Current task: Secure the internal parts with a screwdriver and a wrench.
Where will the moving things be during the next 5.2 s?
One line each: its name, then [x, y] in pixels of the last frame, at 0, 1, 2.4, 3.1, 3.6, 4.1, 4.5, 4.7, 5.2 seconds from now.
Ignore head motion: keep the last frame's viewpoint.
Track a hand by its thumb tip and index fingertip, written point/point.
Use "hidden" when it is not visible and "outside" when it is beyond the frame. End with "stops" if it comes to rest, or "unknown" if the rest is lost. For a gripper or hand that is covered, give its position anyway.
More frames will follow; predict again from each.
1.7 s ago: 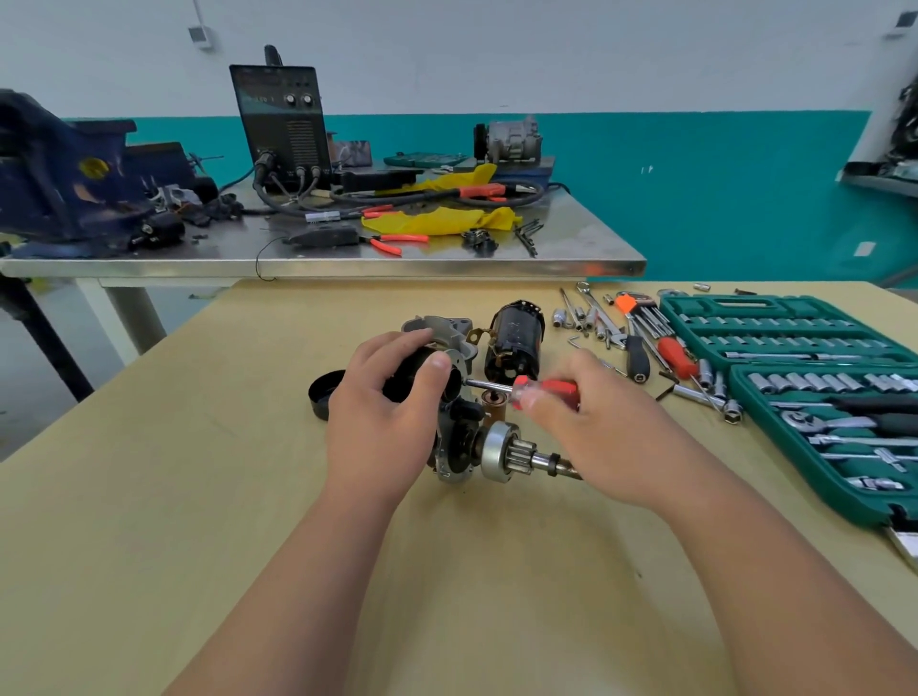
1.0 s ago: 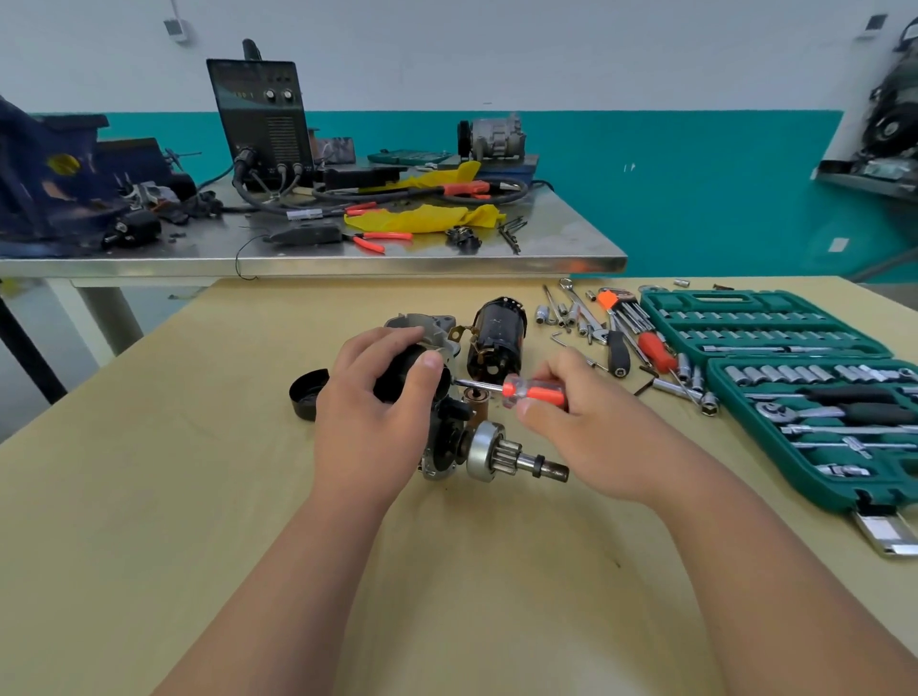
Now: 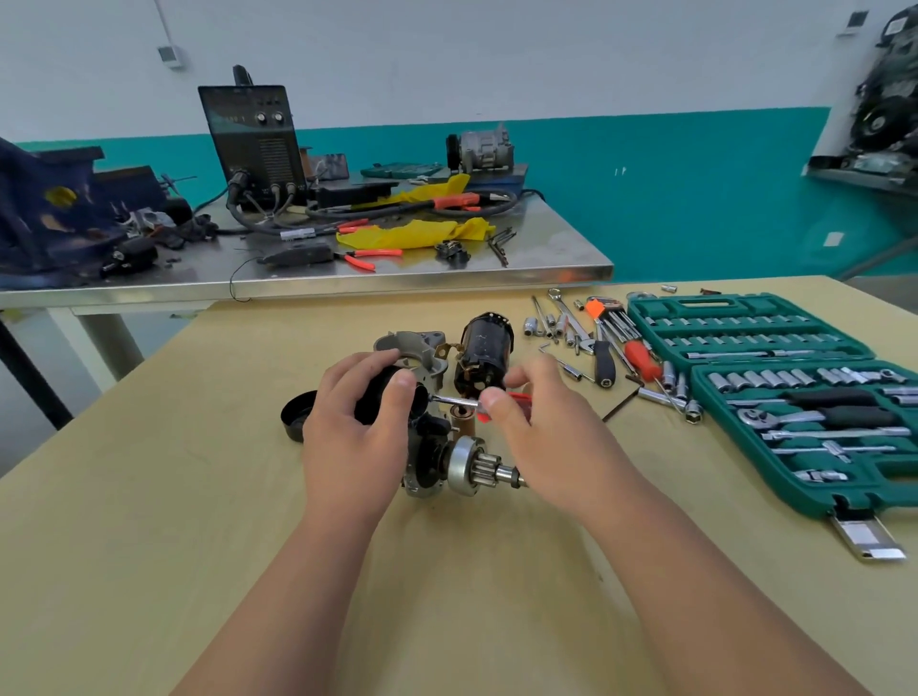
red-handled screwdriver: [485, 406] [484, 401] [537, 398] hidden hidden [617, 400] stops
silver L-shaped hex key: [559, 362] [559, 362] [559, 362] [540, 355] [494, 361] [476, 384] [470, 394] stops
black solenoid and pinion gear assembly: [426, 438] [422, 435] [440, 442] [436, 421] [420, 430] [407, 435] stops
left hand: [401, 374]/[406, 353] [398, 371]/[401, 352] [432, 379]/[432, 357] [443, 376]/[439, 349] [400, 364]/[405, 350] [376, 371]/[387, 359] [373, 370]/[382, 364] [372, 369]/[383, 361] [384, 376]/[373, 371]
right hand: [483, 382]/[498, 392] [474, 388]/[476, 372] [526, 397]/[520, 384] [565, 349]/[559, 338] [489, 359]/[482, 348] [470, 381]/[460, 374] [464, 392]/[454, 386] stops

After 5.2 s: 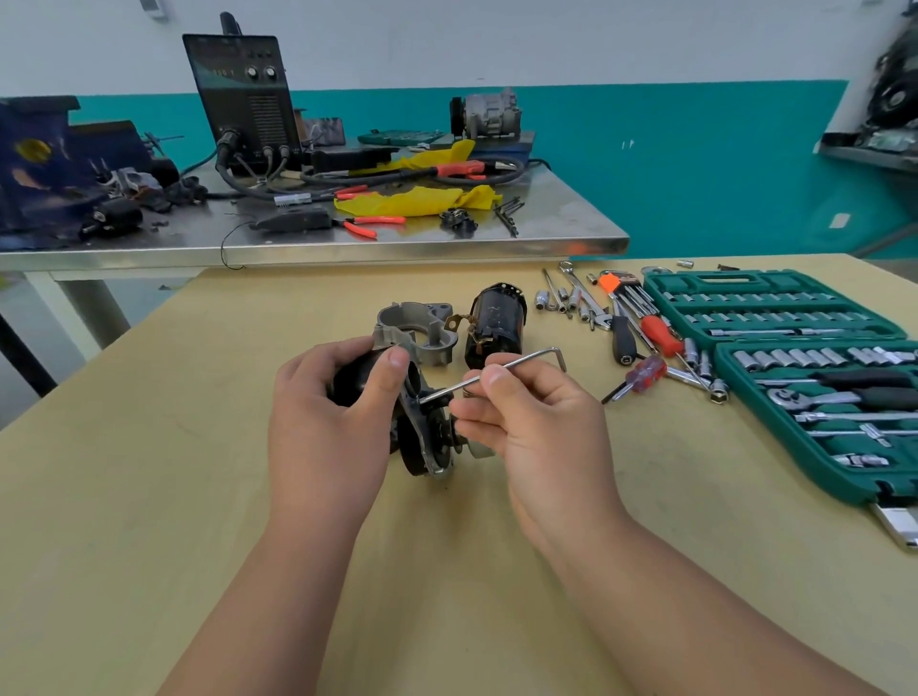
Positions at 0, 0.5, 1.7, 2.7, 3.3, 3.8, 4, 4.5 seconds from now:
silver L-shaped hex key: [492, 375] [447, 375] [502, 518] [462, 495] [466, 483] [462, 487] [455, 481] [463, 483]
black solenoid and pinion gear assembly: [416, 415] [376, 433] [437, 454] [406, 456] stops
left hand: [397, 346]/[383, 340] [389, 441]/[341, 396] [458, 520]/[448, 515] [410, 512]/[419, 420] [390, 485]/[405, 432] [390, 481]/[407, 428] [388, 479]/[403, 428] [393, 486]/[410, 436]
right hand: [486, 368]/[476, 365] [440, 366]/[429, 367] [493, 511]/[477, 492] [485, 485]/[511, 506] [497, 474]/[503, 498] [485, 478]/[488, 492] [503, 461]/[482, 467] [494, 484]/[505, 527]

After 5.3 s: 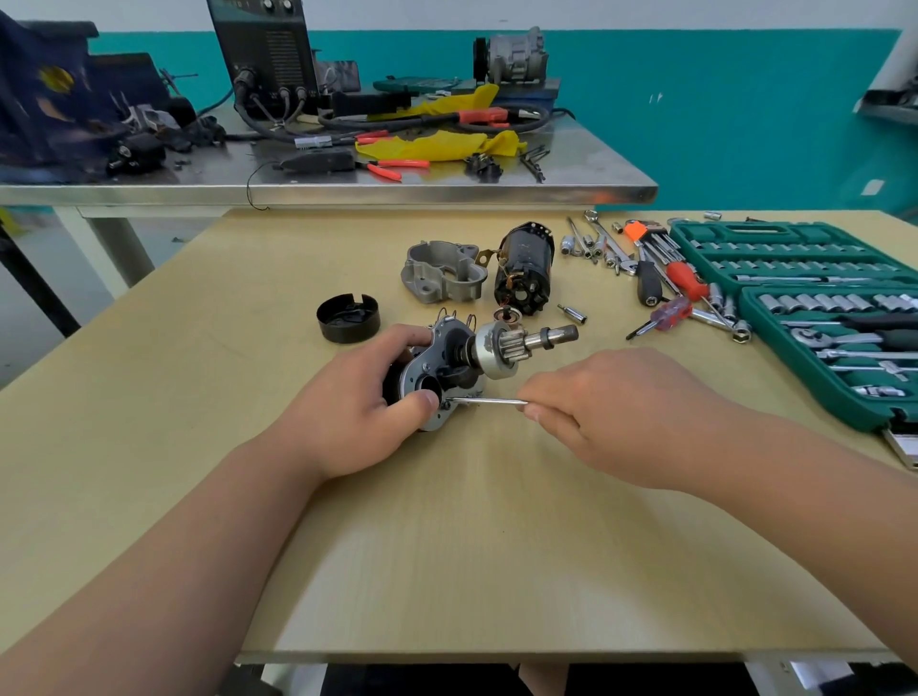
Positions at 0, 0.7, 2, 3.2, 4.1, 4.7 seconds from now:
silver L-shaped hex key: [496, 402] [493, 403] [518, 332] [506, 315] [509, 337] [520, 336]
black solenoid and pinion gear assembly: [446, 369] [447, 369] [464, 369] [471, 362] stops
left hand: [432, 393]/[449, 345] [432, 393]/[451, 348] [424, 357]/[452, 359] [471, 368]/[468, 371] [479, 375]/[466, 380] [473, 380]/[456, 382]
right hand: [518, 394]/[525, 409] [519, 384]/[519, 423] [527, 305]/[521, 274] [536, 274]/[515, 277] [518, 299]/[530, 333] [494, 330]/[500, 347]

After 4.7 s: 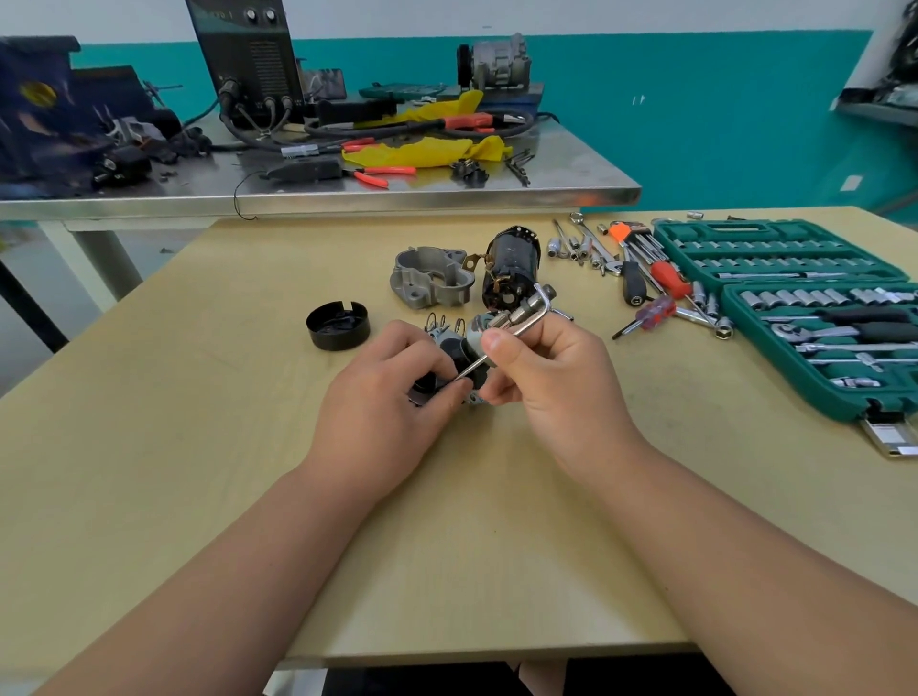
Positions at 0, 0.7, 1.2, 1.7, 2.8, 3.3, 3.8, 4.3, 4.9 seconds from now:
silver L-shaped hex key: [506, 339] [497, 334] [485, 329] [481, 338] [496, 337] [484, 340] [483, 335] [481, 338] [571, 294]
left hand: [462, 383]/[445, 386] [466, 366]/[446, 355] [455, 360]/[447, 367] [465, 373]/[447, 361] [458, 366]/[446, 364] [460, 367]/[443, 367] [456, 365]/[442, 368] [461, 364]/[442, 369] [468, 404]/[443, 326]
right hand: [481, 333]/[486, 350] [468, 333]/[475, 364] [525, 288]/[505, 270] [518, 295]/[562, 334] [529, 318]/[513, 312] [506, 308]/[535, 324] [492, 293]/[528, 312] [494, 286]/[528, 310] [622, 250]/[601, 280]

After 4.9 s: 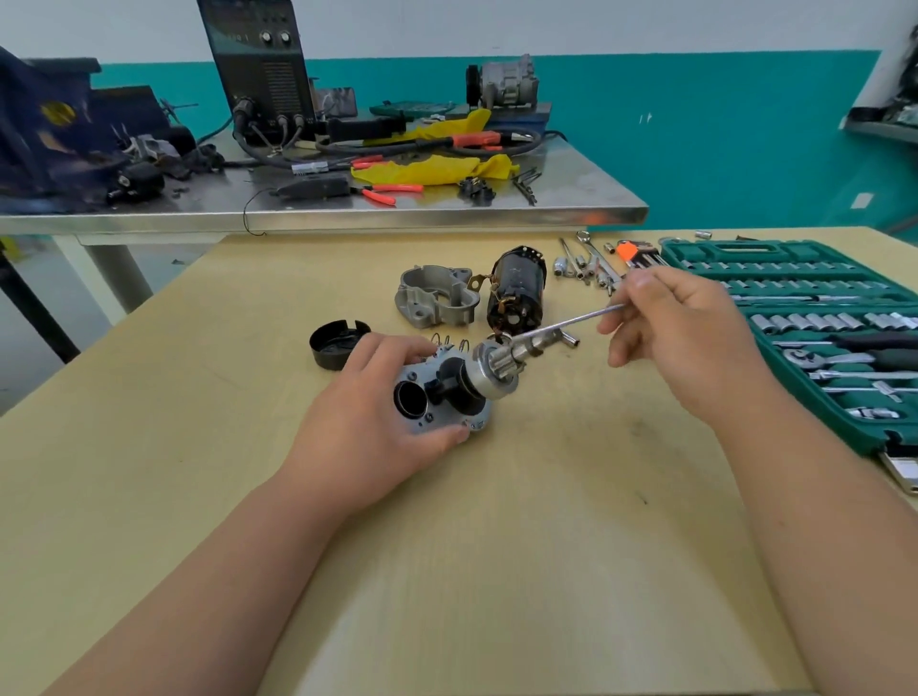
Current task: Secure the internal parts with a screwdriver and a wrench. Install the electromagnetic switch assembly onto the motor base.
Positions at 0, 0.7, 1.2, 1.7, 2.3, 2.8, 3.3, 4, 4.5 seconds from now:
silver L-shaped hex key: [577, 320] [662, 372] [662, 372] [662, 372] [662, 372] [662, 372] [662, 372] [662, 372] hidden
black solenoid and pinion gear assembly: [450, 390] [313, 356] [511, 376] [544, 373] [526, 385] [535, 413] [535, 407] [532, 415] [530, 385]
copper-colored cylindrical plunger: hidden hidden [499, 351] [499, 351] [499, 351] [499, 351] [499, 351] [499, 351] [519, 334]
left hand: [469, 431]/[446, 351] [287, 364]/[317, 342] [461, 320]/[481, 343] [554, 439]/[523, 348] [518, 395]/[494, 341] [518, 368]/[532, 420] [533, 437]/[496, 320] [508, 474]/[499, 397] [555, 420]/[519, 346]
right hand: [628, 275]/[607, 305] [453, 335]/[453, 306] [539, 314]/[506, 332] [592, 302]/[535, 314] [545, 343]/[544, 287] [591, 302]/[563, 335] [590, 318]/[587, 307] [519, 328]/[518, 325] [496, 338]/[513, 343]

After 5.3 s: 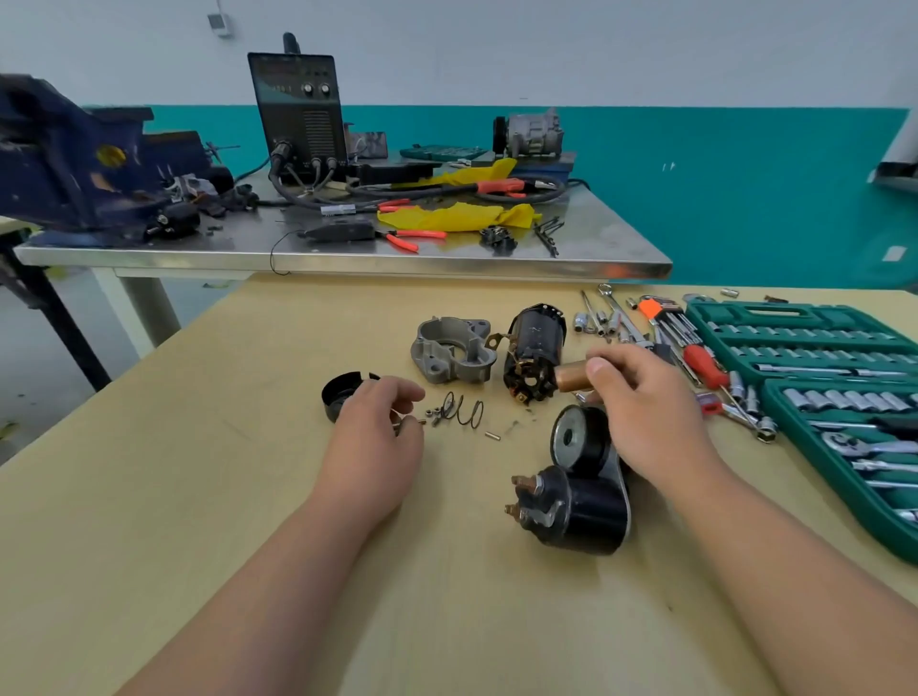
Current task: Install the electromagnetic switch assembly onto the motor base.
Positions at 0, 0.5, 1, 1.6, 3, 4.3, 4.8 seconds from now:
copper-colored cylindrical plunger: [575, 376] [664, 365] [610, 374] [597, 394] [575, 417] [540, 434] [567, 413]
dark plastic fork lever: [392, 447] [389, 445] [375, 452] [497, 409] [502, 459] [476, 448] [481, 463]
left hand: [402, 413]/[424, 391] [423, 455]/[408, 400] [356, 431]/[374, 391] [505, 417]/[503, 417] [496, 414]/[538, 446] [507, 430]/[480, 478] [486, 444]/[487, 482]
right hand: [590, 356]/[577, 354] [687, 352]/[655, 355] [632, 355]/[610, 339] [591, 373]/[554, 361] [582, 382]/[550, 397] [527, 445]/[517, 416] [554, 425]/[531, 386]

